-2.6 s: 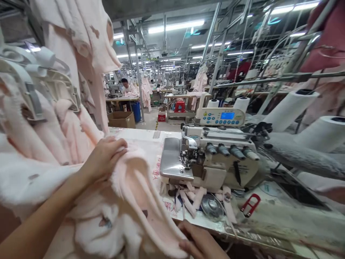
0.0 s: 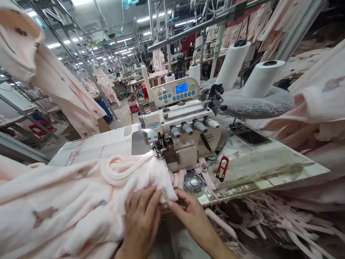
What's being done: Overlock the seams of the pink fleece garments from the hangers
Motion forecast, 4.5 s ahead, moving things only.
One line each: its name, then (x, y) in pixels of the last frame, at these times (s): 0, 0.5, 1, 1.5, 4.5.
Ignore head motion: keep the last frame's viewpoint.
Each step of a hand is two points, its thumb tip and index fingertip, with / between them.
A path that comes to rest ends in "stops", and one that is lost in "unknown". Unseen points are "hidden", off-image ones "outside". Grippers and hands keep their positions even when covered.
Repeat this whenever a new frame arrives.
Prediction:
pink fleece garment: (84, 205) (82, 206) (75, 205) (78, 202) (112, 218)
left hand: (154, 205)/(162, 194) (161, 211)/(168, 204) (147, 158)/(146, 155) (142, 144)/(141, 143) outside
right hand: (166, 200)/(162, 199) (170, 204)/(166, 214) (178, 190)/(170, 193) (169, 165)/(164, 164) outside

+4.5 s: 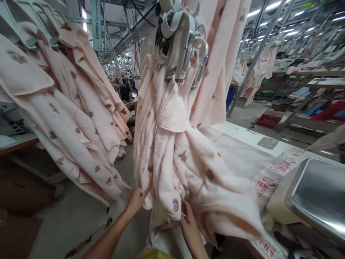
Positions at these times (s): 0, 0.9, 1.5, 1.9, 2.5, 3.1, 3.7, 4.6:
pink fleece garment: (162, 151) (205, 161) (192, 160) (203, 150) (201, 153) (203, 155) (202, 157) (209, 153)
right hand: (180, 209)/(180, 200) outside/(321, 248) outside/(272, 239) outside outside outside outside outside

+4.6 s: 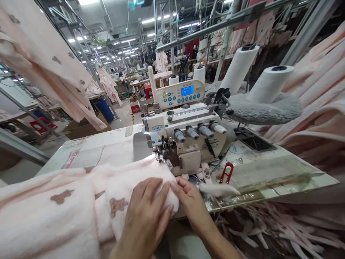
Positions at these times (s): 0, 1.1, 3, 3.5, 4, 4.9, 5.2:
pink fleece garment: (75, 209) (75, 211) (64, 258) (48, 247) (48, 247) hidden hidden
left hand: (166, 198)/(171, 182) (144, 157)/(144, 154) outside unknown
right hand: (170, 183)/(167, 188) (179, 194)/(170, 196) (190, 208)/(190, 179) unknown

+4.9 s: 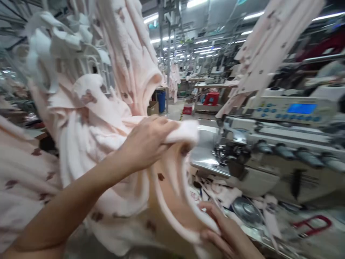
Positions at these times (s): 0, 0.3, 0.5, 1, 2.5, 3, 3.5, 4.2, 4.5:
pink fleece garment: (124, 180) (148, 165) (144, 149) (156, 147) (167, 147) (171, 146) (160, 145) (139, 145) (134, 149)
left hand: (171, 137)/(175, 130) (172, 111)/(178, 109) (205, 137)/(209, 124) (215, 157)/(216, 159) (215, 186)/(225, 188) (221, 188)/(229, 190) (208, 146)/(207, 145) (199, 126)/(196, 122) (184, 149)/(181, 144)
right hand: (198, 230)/(194, 218) (234, 195)/(226, 193) (231, 165)/(227, 165) (234, 162)/(235, 170) (225, 190)/(220, 196) (241, 197)/(233, 185) (237, 185)/(233, 183) (220, 184)/(215, 179) (213, 181)/(206, 181)

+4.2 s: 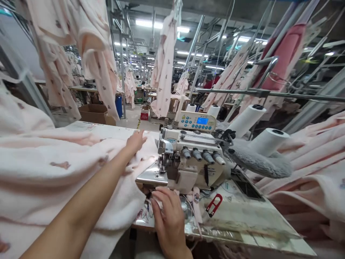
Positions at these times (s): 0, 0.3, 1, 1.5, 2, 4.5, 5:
pink fleece garment: (65, 173) (43, 186) (3, 196) outside stops
left hand: (145, 137)/(143, 132) (127, 166)/(126, 160) (57, 209)/(64, 197) unknown
right hand: (157, 201)/(152, 197) (152, 199)/(147, 198) (172, 224)/(180, 201) unknown

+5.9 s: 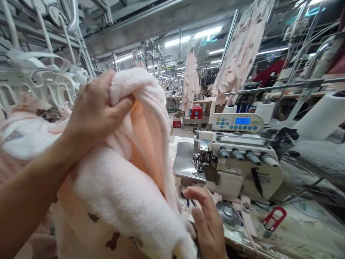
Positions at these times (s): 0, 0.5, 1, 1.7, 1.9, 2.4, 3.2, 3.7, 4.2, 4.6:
pink fleece garment: (119, 180) (120, 187) (128, 164) (140, 163) (146, 162) (150, 163) (146, 167) (144, 168) (145, 167) (145, 163)
left hand: (130, 99)/(125, 96) (133, 149)/(135, 135) (158, 127)/(154, 116) (194, 167)/(196, 169) (193, 165)/(195, 168) (192, 165)/(194, 168) (190, 194)/(198, 185) (195, 203)/(200, 207) (195, 202)/(198, 210) (198, 178)/(203, 171)
right hand: (186, 205)/(180, 187) (186, 216)/(180, 207) (200, 171)/(198, 173) (209, 172)/(211, 179) (208, 168)/(209, 177) (209, 168)/(207, 174) (201, 194)/(199, 186) (200, 198)/(193, 207) (213, 204)/(207, 189) (210, 202)/(204, 199)

